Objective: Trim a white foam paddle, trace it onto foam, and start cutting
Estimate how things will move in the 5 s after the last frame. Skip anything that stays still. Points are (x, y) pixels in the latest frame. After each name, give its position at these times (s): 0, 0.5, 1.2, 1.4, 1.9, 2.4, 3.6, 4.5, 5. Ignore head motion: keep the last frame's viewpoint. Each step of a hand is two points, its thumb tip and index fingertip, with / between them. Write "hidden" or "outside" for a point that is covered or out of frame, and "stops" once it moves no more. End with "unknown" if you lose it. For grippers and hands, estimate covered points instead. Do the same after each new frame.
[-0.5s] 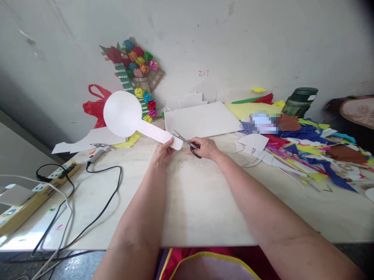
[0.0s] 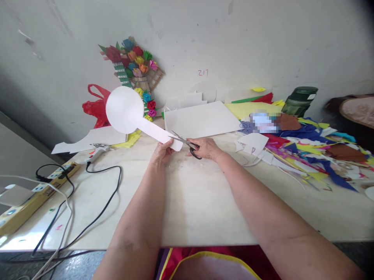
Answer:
white foam paddle: (133, 117) (132, 116) (134, 116) (136, 117) (140, 112) (133, 110) (164, 96) (176, 102) (170, 100)
black-handled scissors: (188, 144) (187, 143) (192, 143) (191, 149) (193, 155) stops
left hand: (173, 140)/(172, 136) (173, 139)/(170, 134) (171, 137)/(169, 134) (171, 137)/(169, 133) (176, 137)/(177, 133) (174, 135)/(175, 133) (179, 139)/(180, 144) (182, 143)/(182, 142) (180, 143)/(179, 142)
right hand: (188, 154)/(187, 141) (188, 153)/(187, 143) (192, 148)/(193, 146) (194, 151)/(194, 150) (184, 141)/(184, 147) (186, 142)/(186, 147) (189, 136)/(186, 142) (190, 141)/(188, 141) (190, 141)/(188, 141)

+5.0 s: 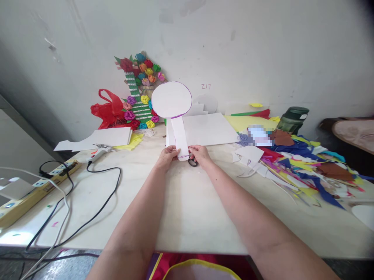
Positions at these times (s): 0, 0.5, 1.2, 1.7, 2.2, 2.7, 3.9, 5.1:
white foam paddle: (174, 110) (179, 110) (176, 113) (165, 113) (164, 115) (165, 111) (175, 108) (143, 141)
black-handled scissors: (191, 161) (191, 161) (188, 156) (190, 154) (195, 155) (196, 154) (188, 158) (191, 160)
left hand: (180, 150)/(179, 149) (182, 151)/(182, 150) (172, 145)/(173, 146) (161, 142)/(166, 147) (160, 142)/(164, 147) (160, 142)/(164, 148) (177, 144)/(174, 147) (158, 139)/(163, 140)
right hand: (190, 149)/(188, 148) (190, 149)/(187, 151) (190, 161)/(187, 156) (191, 154)/(189, 149) (190, 154)/(190, 155) (193, 149)/(194, 154) (192, 160)/(190, 162) (198, 139)/(197, 144)

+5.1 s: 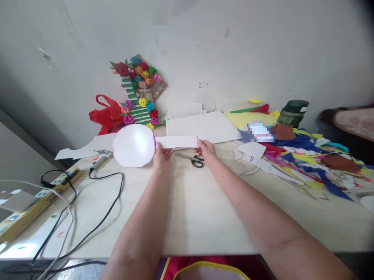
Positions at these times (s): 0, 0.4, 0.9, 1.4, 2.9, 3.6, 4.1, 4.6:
white foam paddle: (144, 145) (147, 147) (155, 146) (155, 146) (159, 141) (182, 139) (185, 137) (171, 129)
left hand: (159, 142)/(164, 142) (160, 143)/(164, 141) (169, 142)/(174, 140) (168, 142)/(173, 140) (181, 144)/(182, 142) (155, 143)/(156, 141) (163, 143)/(165, 141) (157, 146)/(156, 142)
right hand: (199, 139)/(198, 144) (199, 138)/(197, 144) (191, 143)/(190, 148) (188, 147)/(186, 148) (197, 140)/(194, 144) (217, 133)/(214, 139) (197, 142)/(197, 142) (197, 148)/(195, 145)

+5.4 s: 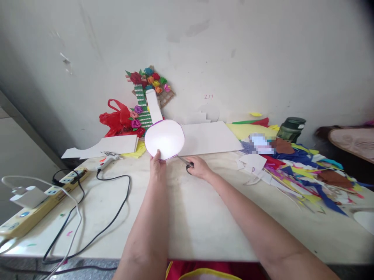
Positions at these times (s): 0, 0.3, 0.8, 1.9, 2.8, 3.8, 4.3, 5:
white foam paddle: (162, 131) (156, 126) (166, 132) (185, 139) (183, 139) (186, 140) (190, 146) (186, 156)
black-handled scissors: (187, 163) (167, 165) hidden (156, 171) stops
left hand: (160, 150)/(155, 146) (155, 147)/(151, 143) (161, 151)/(157, 145) (176, 157)/(173, 149) (174, 157)/(171, 150) (175, 158)/(173, 150) (178, 155)/(180, 152) (171, 150)/(173, 146)
right hand: (190, 167)/(184, 159) (168, 169)/(167, 164) (172, 168)/(173, 161) (208, 163)/(214, 155) (204, 165)/(205, 157) (214, 157)/(214, 153) (211, 158)/(209, 157) (211, 160)/(206, 157)

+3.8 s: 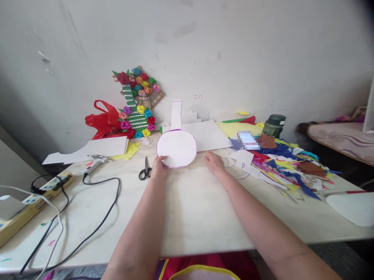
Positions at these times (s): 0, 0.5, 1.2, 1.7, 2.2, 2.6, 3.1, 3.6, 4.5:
white foam paddle: (176, 140) (180, 146) (177, 156) (176, 149) (186, 152) (186, 153) (179, 156) (187, 175) (185, 151)
left hand: (166, 158)/(164, 150) (169, 155)/(171, 152) (162, 150)/(163, 146) (165, 151)/(163, 150) (154, 150)/(154, 149) (154, 150)/(154, 149) (156, 149)/(157, 149) (175, 152)/(177, 153) (163, 149)/(166, 150)
right hand: (204, 156)/(205, 152) (201, 156)/(200, 156) (201, 159)/(197, 156) (195, 160)/(194, 156) (208, 153)/(209, 147) (208, 154)/(209, 149) (204, 159)/(202, 159) (200, 163)/(197, 163) (205, 153)/(207, 151)

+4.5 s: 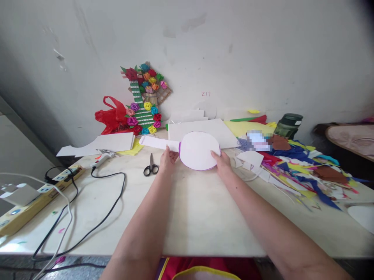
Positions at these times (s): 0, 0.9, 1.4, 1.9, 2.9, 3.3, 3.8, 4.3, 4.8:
white foam paddle: (191, 149) (200, 142) (203, 141) (194, 146) (194, 143) (214, 127) (193, 141) (192, 144) (190, 143)
large white foam sheet: hidden (198, 127) (186, 126) (176, 129) (176, 127) (182, 135) (184, 131) (187, 131) (188, 132)
left hand: (168, 146)/(171, 147) (177, 147)/(173, 146) (152, 146)/(152, 147) (159, 141)/(158, 140) (164, 145)/(166, 142) (161, 145)/(163, 143) (171, 146)/(168, 143) (171, 146)/(167, 143) (179, 146)/(174, 142)
right hand: (211, 152)/(213, 150) (221, 145)/(222, 143) (226, 143)/(227, 141) (217, 147)/(218, 147) (220, 145)/(219, 144) (235, 141)/(236, 139) (218, 146)/(221, 146) (216, 144)/(215, 144) (215, 146)/(216, 148)

